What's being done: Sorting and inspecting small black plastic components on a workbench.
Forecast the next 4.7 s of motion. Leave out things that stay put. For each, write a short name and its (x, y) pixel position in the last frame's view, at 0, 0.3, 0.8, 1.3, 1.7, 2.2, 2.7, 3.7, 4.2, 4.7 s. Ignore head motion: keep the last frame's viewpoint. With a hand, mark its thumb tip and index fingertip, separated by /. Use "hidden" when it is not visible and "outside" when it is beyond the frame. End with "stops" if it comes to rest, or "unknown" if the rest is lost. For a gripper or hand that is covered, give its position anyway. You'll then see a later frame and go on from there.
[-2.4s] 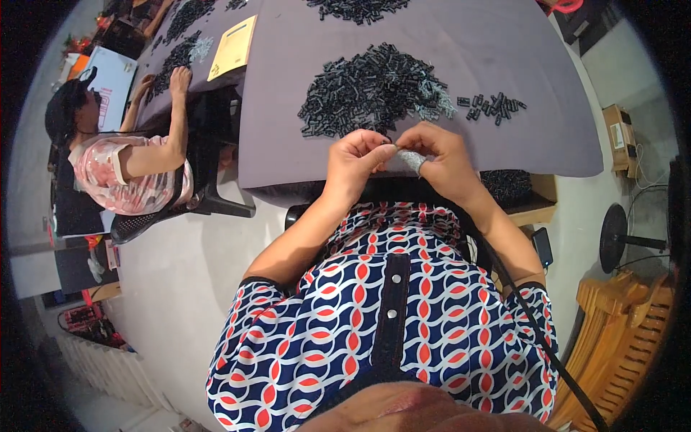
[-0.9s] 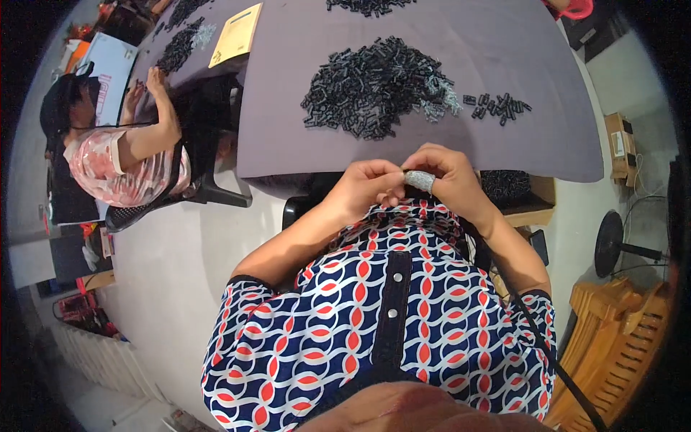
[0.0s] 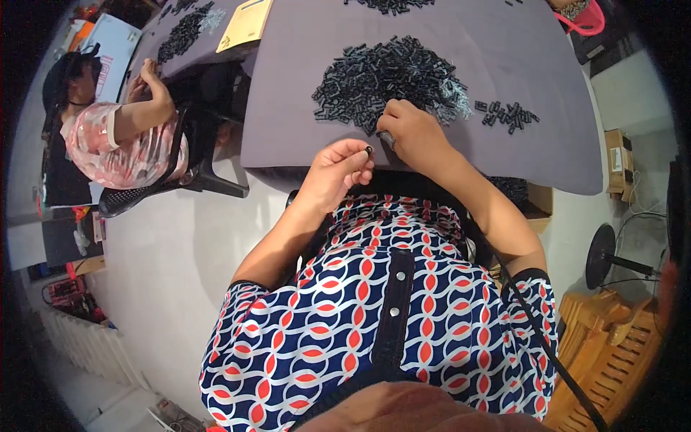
small black plastic tube: (369, 150) (370, 148) (398, 147) (402, 159) (407, 157) (407, 146) (408, 153) (412, 177) hidden hidden
left hand: (360, 154)/(367, 150) (361, 151)/(368, 147) (393, 151)/(397, 149) (391, 156)/(399, 156) (398, 155)/(405, 160) (403, 150)/(406, 145) (401, 158)/(404, 152) (404, 171)/(412, 176) (396, 134)/(404, 127) (382, 134)/(386, 127)
right hand: (396, 134)/(384, 127) (397, 132)/(389, 124) (410, 150)/(406, 143) (428, 159)/(413, 155) (425, 160)/(408, 145) (419, 162)/(414, 130) (408, 165)/(416, 149) (406, 185)/(417, 173) (486, 120)/(492, 92) (437, 125)/(436, 114)

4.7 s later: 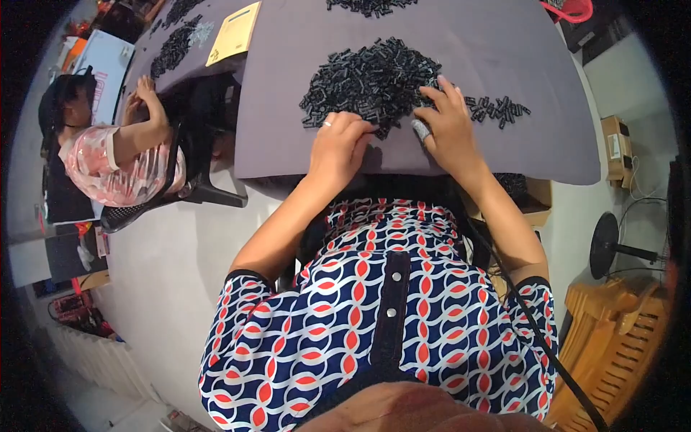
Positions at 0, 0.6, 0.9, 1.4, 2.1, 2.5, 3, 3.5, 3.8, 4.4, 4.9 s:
small black plastic tube: hidden hidden hidden hidden hidden hidden hidden hidden (373, 113) (385, 141) (385, 176)
left hand: (366, 138)/(369, 130) (374, 142)/(377, 135) (363, 123)/(367, 114) (359, 125)/(360, 115) (365, 114)/(364, 108) (373, 104)/(373, 94) (377, 108)/(378, 100) (369, 113)/(371, 103) (367, 120)/(372, 107) (382, 151)/(385, 134) (383, 182)/(392, 165)
right hand: (421, 124)/(419, 113) (425, 122)/(423, 116) (417, 114)/(413, 106) (416, 117)/(414, 107) (420, 140)/(413, 124) (420, 137)/(414, 124) (420, 141)/(413, 126) (421, 140)/(414, 126) (415, 136)/(413, 123) (402, 147)/(394, 138) (399, 179)/(393, 173)

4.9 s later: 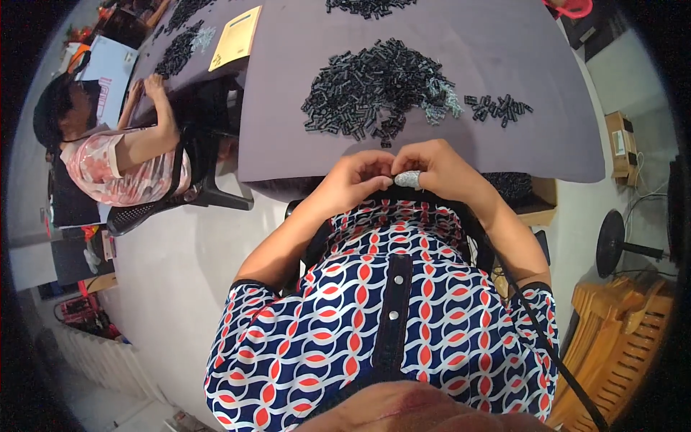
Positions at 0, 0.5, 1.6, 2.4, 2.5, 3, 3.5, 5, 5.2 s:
small black plastic tube: (391, 177) (384, 145) (393, 180) (365, 158) (365, 157) (366, 158) (371, 157) (354, 159) (355, 159)
left hand: (389, 183)/(398, 166) (376, 149)/(384, 140) (385, 180)/(389, 176) (357, 161)/(364, 157) (357, 160)/(364, 157) (361, 161)/(366, 156) (365, 160)/(369, 156) (350, 162)/(354, 158) (350, 163)/(355, 159)
right hand: (404, 180)/(399, 174) (402, 160)/(395, 151) (402, 187)/(398, 175) (394, 146)/(380, 135) (394, 145)/(382, 135) (406, 149)/(399, 134) (397, 150)/(390, 139) (373, 146)/(367, 137) (375, 145)/(369, 135)

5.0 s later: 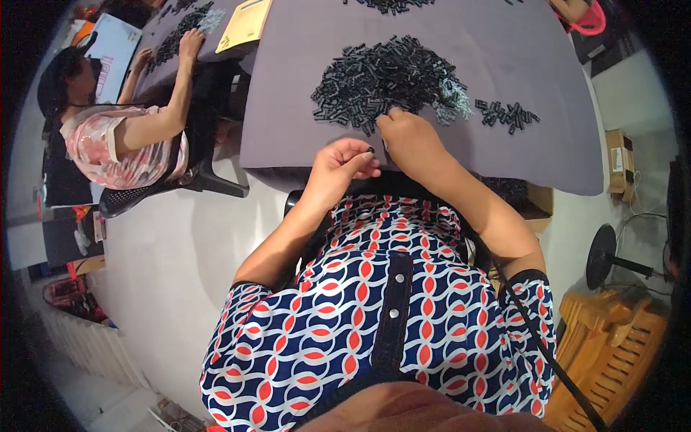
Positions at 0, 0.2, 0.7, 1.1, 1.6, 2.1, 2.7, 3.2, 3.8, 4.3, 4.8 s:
small black plastic tube: (371, 151) (372, 151) (377, 153) (382, 153) (386, 166) (390, 145) (396, 163) hidden hidden hidden hidden
left hand: (367, 154)/(371, 150) (367, 154)/(372, 151) (372, 157)/(376, 154) (377, 156)/(380, 153) (376, 160)/(385, 163) (381, 149)/(388, 147) (393, 165)/(401, 169) (401, 157)/(404, 156) (371, 121)/(373, 113) (390, 127)/(393, 120) (401, 127)/(404, 121)
right hand: (390, 139)/(385, 130) (392, 138)/(388, 128) (406, 148)/(400, 134) (399, 151)/(392, 144) (406, 161)/(394, 154) (407, 161)/(392, 126) (400, 172)/(403, 161) (422, 164)/(431, 156) (449, 127)/(442, 111) (439, 134)/(436, 124) (440, 138)/(435, 127)

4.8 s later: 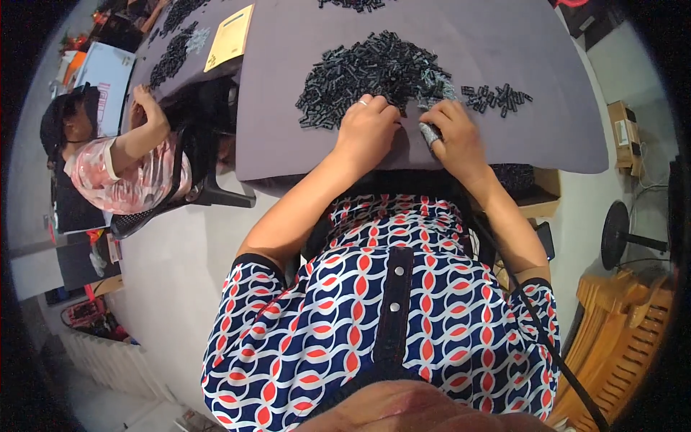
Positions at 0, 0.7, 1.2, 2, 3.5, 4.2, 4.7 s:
small black plastic tube: hidden hidden hidden hidden (385, 129) (391, 151) (390, 171)
left hand: (393, 125)/(395, 118) (376, 105)/(379, 100) (399, 90)/(398, 79) (383, 101)/(384, 92) (378, 130)/(388, 125) (386, 152)/(393, 149) (384, 170)/(394, 169)
right hand: (434, 131)/(427, 120) (432, 133)/(428, 121) (432, 135)/(427, 121) (433, 134)/(428, 121) (421, 132)/(414, 119) (409, 151)/(397, 146) (399, 176)/(389, 168)

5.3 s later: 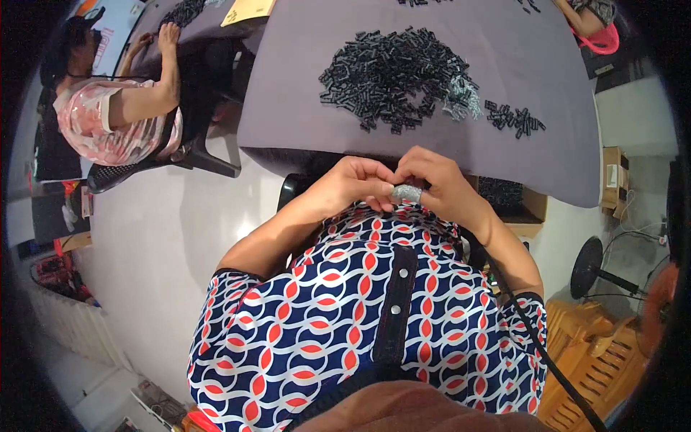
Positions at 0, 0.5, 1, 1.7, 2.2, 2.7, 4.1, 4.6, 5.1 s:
small black plastic tube: (393, 186) (343, 134) (365, 135) (395, 149) (394, 147) (399, 139) (399, 150) stops
left hand: (388, 183)/(396, 183) (338, 135)/(346, 136) (358, 135)/(368, 133) (388, 146)/(393, 150) (387, 144)/(393, 148) (391, 140)/(396, 143) (397, 153)/(403, 151) stops
right hand: (403, 189)/(398, 177) (372, 133)/(362, 125) (398, 121)/(386, 109) (419, 150)/(403, 140) (415, 150)/(398, 139) (417, 136)/(407, 123) (407, 150)/(408, 144) (419, 144)/(415, 137) (408, 148)/(415, 146)

